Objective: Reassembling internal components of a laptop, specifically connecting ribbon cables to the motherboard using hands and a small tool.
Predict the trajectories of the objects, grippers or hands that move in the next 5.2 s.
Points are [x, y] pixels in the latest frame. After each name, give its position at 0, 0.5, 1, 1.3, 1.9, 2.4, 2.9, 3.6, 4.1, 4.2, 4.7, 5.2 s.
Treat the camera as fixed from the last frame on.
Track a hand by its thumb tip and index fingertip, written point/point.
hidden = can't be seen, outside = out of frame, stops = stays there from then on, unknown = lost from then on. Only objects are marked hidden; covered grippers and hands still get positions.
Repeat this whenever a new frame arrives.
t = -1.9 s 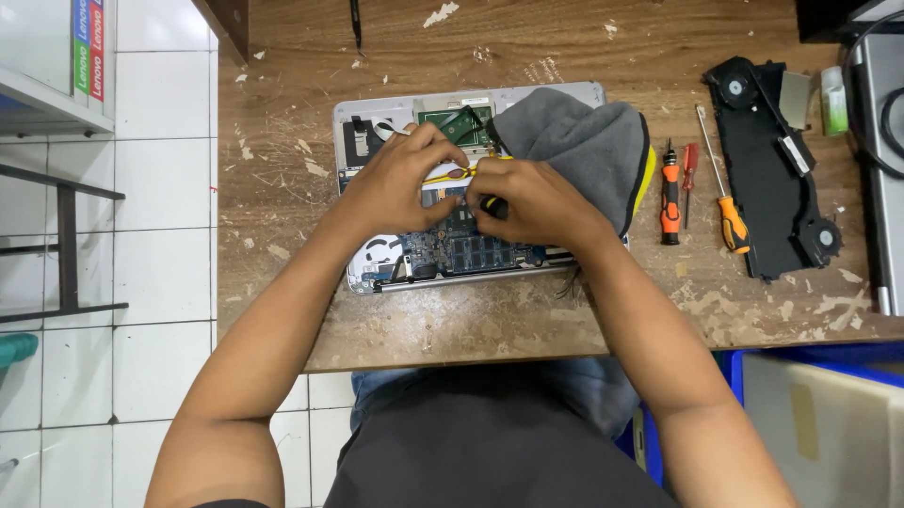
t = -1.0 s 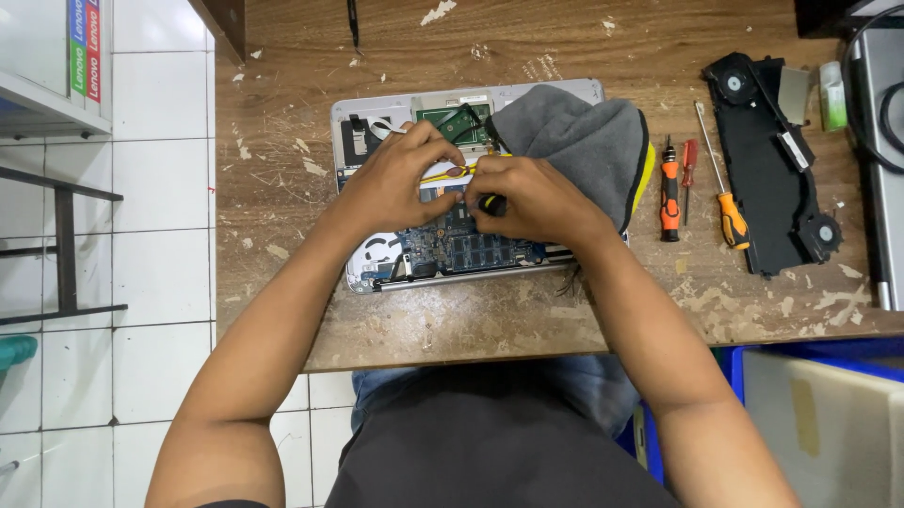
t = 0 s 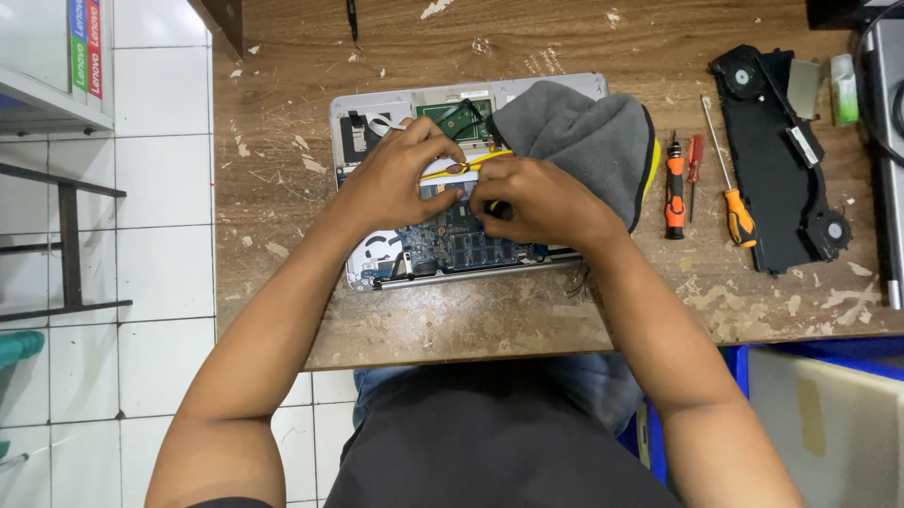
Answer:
right hand: [488, 217]/[477, 209] [484, 213]/[472, 205] [477, 210]/[473, 206] [476, 209]/[470, 205] [482, 212]/[483, 204] [476, 208]/[484, 204] stops

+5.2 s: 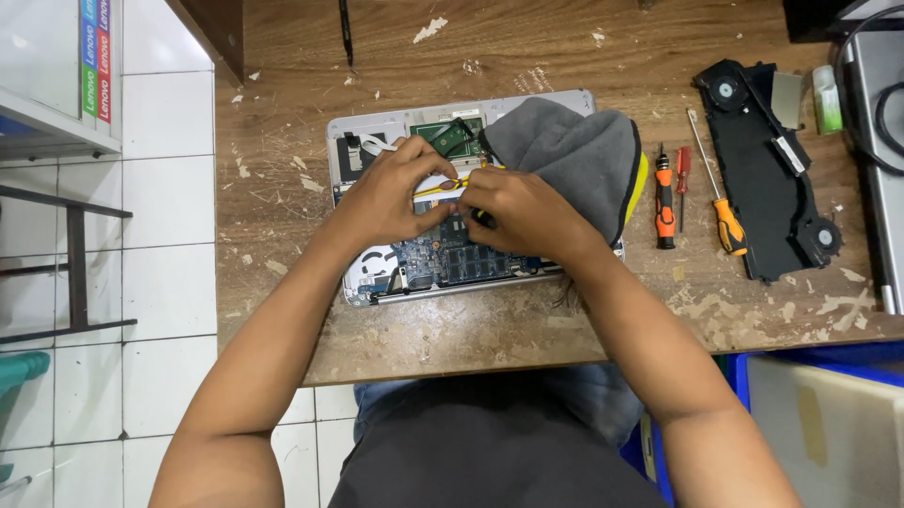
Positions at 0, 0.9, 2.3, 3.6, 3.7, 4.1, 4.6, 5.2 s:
right hand: [471, 219]/[470, 214] [477, 222]/[469, 215] [461, 237]/[459, 232] [483, 237]/[479, 231] [483, 232]/[478, 227] [485, 226]/[482, 221] [486, 234]/[482, 229] [491, 224]/[481, 222]

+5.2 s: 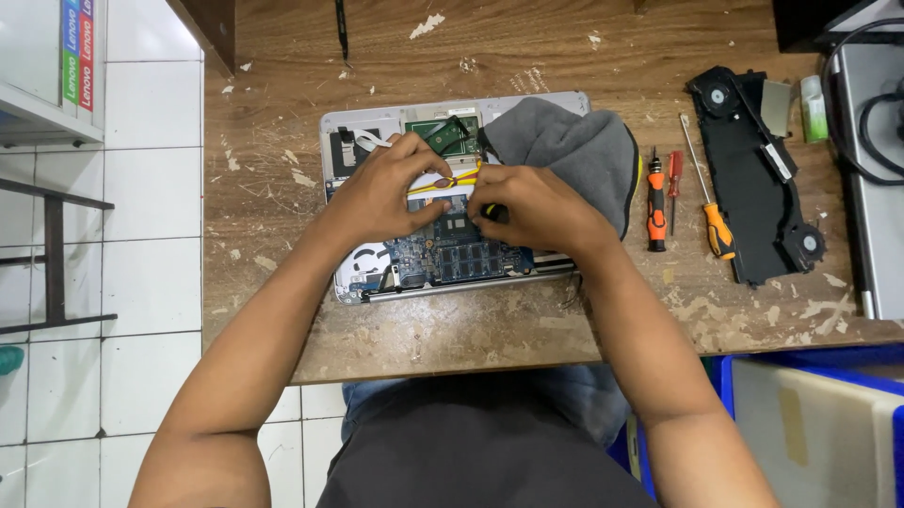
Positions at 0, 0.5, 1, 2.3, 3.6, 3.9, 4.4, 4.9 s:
right hand: [485, 224]/[476, 221] [484, 223]/[480, 220] [474, 216]/[464, 211] [449, 229]/[452, 227] [455, 227]/[462, 227] [470, 225]/[480, 222] [473, 219]/[485, 219] [485, 233]/[498, 225]

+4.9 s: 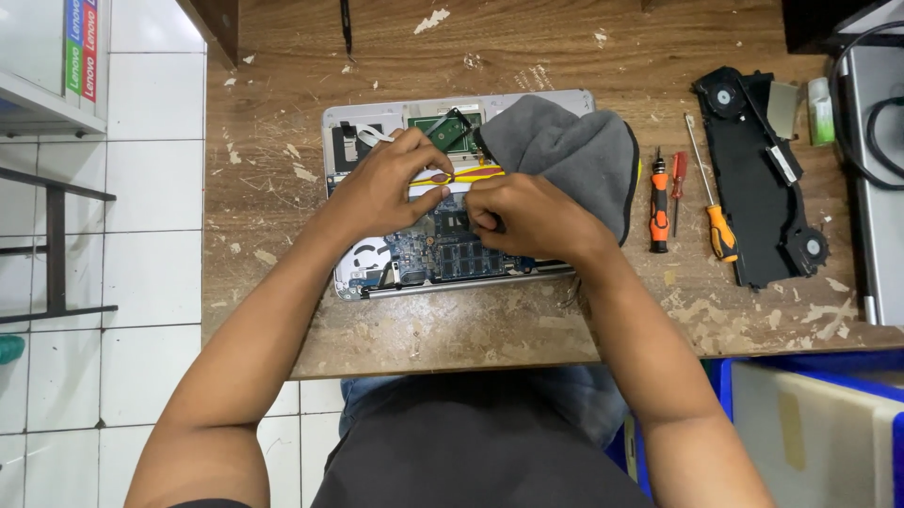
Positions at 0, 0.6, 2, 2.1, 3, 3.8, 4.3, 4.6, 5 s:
right hand: [486, 231]/[499, 224] [479, 219]/[496, 214] [483, 219]/[496, 219] [483, 223]/[497, 220] [485, 228]/[496, 219] [470, 217]/[484, 217] [456, 218]/[468, 222] [461, 234]/[472, 234] [468, 234]/[479, 229]

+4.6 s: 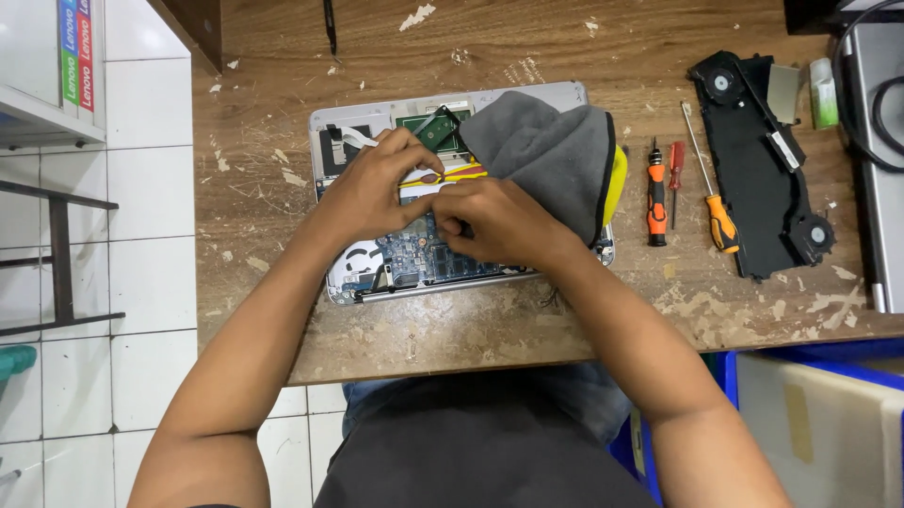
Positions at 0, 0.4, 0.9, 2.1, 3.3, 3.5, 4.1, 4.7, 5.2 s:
right hand: [452, 233]/[462, 234] [459, 234]/[469, 229] [457, 222]/[468, 223] [462, 226]/[475, 223] [455, 214]/[470, 215] [459, 214]/[472, 214] [467, 213]/[479, 214] [446, 213]/[457, 219] [442, 213]/[447, 222]

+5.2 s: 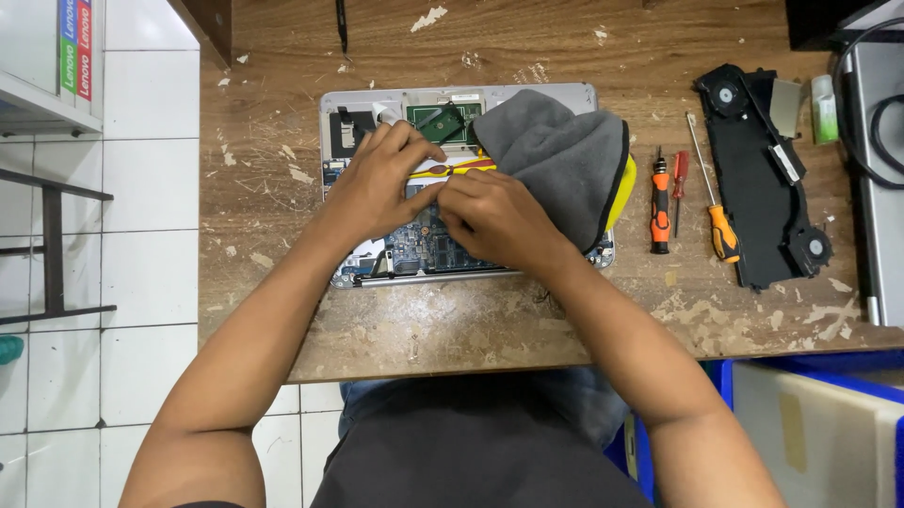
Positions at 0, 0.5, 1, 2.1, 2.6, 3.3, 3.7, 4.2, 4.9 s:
right hand: [451, 214]/[456, 223] [461, 212]/[469, 218] [463, 218]/[474, 222] [450, 212]/[457, 220] [454, 219]/[469, 225] [458, 227]/[469, 232] [466, 225]/[474, 228] [472, 213]/[482, 217] [472, 205]/[485, 209]

